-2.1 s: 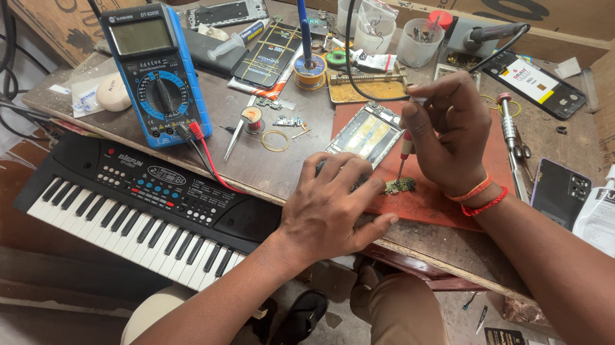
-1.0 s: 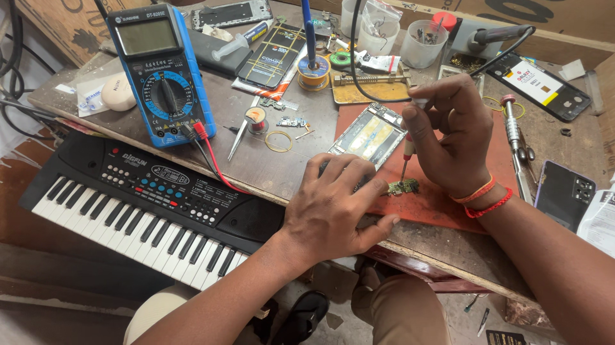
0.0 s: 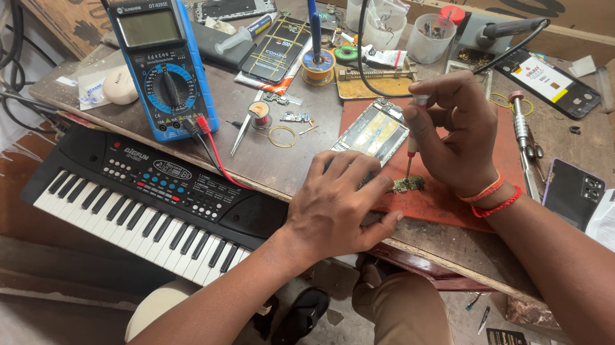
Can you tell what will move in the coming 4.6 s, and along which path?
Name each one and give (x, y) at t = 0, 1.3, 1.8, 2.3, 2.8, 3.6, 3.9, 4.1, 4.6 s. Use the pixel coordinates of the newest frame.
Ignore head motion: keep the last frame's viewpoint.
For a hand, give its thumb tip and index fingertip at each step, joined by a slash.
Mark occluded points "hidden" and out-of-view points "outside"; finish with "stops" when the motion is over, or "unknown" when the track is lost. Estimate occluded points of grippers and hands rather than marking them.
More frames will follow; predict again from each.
left hand: (395, 215)/(391, 165) (395, 215)/(391, 170) (396, 214)/(392, 169) (392, 218)/(384, 179) (393, 214)/(389, 175) (394, 217)/(384, 189) (393, 218)/(381, 190) (393, 213)/(386, 187) (397, 229)/(390, 180)
right hand: (411, 109)/(419, 92) (405, 113)/(414, 95) (406, 112)/(415, 94) (403, 113)/(410, 92) (403, 113)/(411, 93) (396, 111)/(409, 90) (398, 109)/(410, 90) (407, 109)/(412, 91) (424, 94)/(444, 76)

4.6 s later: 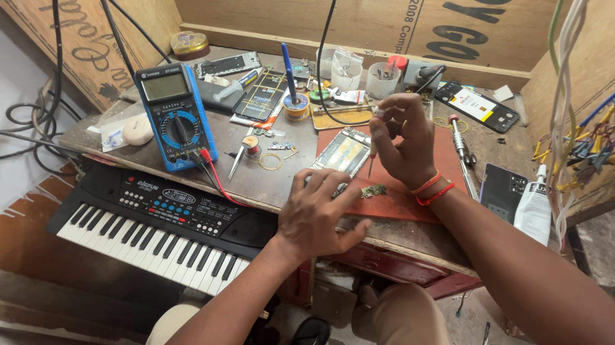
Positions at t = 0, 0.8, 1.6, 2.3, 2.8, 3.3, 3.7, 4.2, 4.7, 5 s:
red-handled precision screwdriver: (374, 146) (378, 146) (371, 147) (374, 142) (371, 134) (370, 135) (363, 143) (362, 145) stops
left hand: (367, 223)/(357, 185) (374, 233)/(359, 190) (376, 227)/(361, 186) (372, 227)/(354, 178) (342, 184)/(317, 140) (341, 189)/(323, 145) (341, 191)/(328, 148) (340, 193)/(334, 161) (344, 199)/(342, 177) (342, 198)/(339, 178)
right hand: (374, 118)/(385, 105) (379, 118)/(388, 105) (367, 126)/(377, 116) (370, 123)/(380, 110) (368, 127)/(384, 110) (368, 125)/(384, 106) (358, 136)/(377, 115) (358, 141)/(380, 117) (357, 141)/(377, 118) (357, 141)/(375, 118)

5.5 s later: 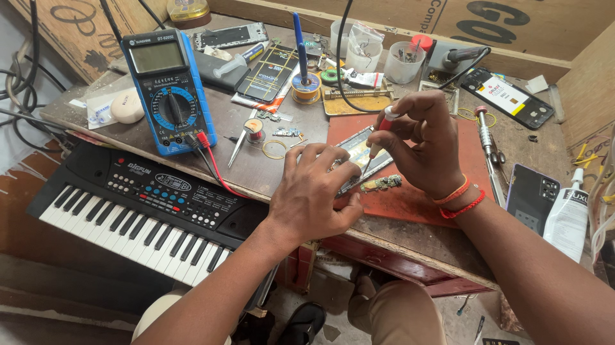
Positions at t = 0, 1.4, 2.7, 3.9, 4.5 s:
red-handled precision screwdriver: (378, 142) (370, 126) (368, 131) (370, 135) (369, 136)
left hand: (354, 199)/(351, 176) (354, 191)/(342, 140) (351, 191)/(335, 133) (363, 195)/(340, 166) (363, 195)/(341, 166)
right hand: (374, 136)/(400, 111) (374, 126)/(393, 97) stops

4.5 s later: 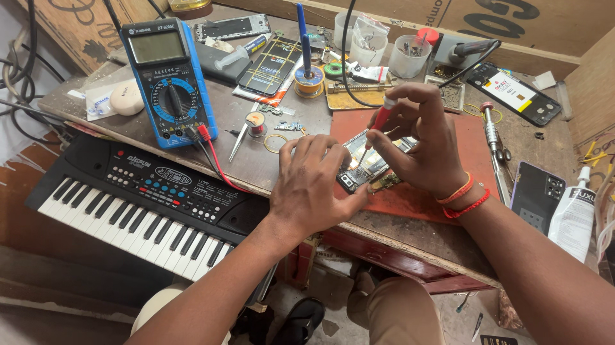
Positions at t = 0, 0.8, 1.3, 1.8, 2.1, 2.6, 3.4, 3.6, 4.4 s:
right hand: (371, 133)/(395, 95) (368, 137)/(389, 99) (366, 138)/(389, 100) (367, 139)/(390, 100) (366, 139)/(386, 100) (366, 141)/(386, 103) (366, 144)/(383, 103) stops

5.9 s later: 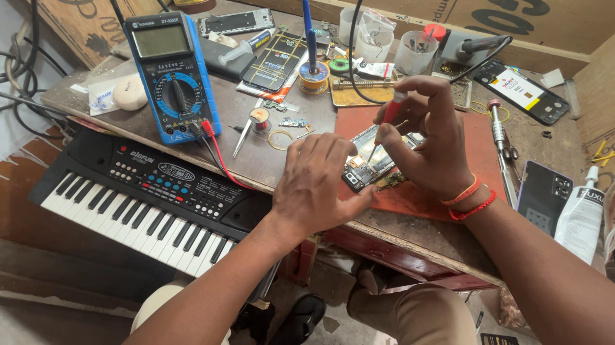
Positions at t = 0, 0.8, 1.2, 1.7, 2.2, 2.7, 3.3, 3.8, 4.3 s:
left hand: (369, 192)/(352, 150) (370, 193)/(349, 152) (372, 193)/(353, 161) (371, 191)/(351, 158) (370, 190)/(352, 159) (370, 190)/(352, 154) (369, 191)/(353, 150) (368, 186)/(354, 155) (362, 176)/(349, 157)

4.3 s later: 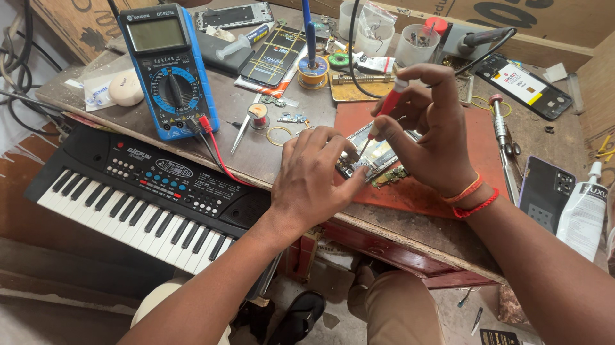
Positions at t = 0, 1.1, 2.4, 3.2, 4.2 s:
left hand: (362, 173)/(349, 154) (359, 170)/(346, 156) (348, 170)/(342, 153) stops

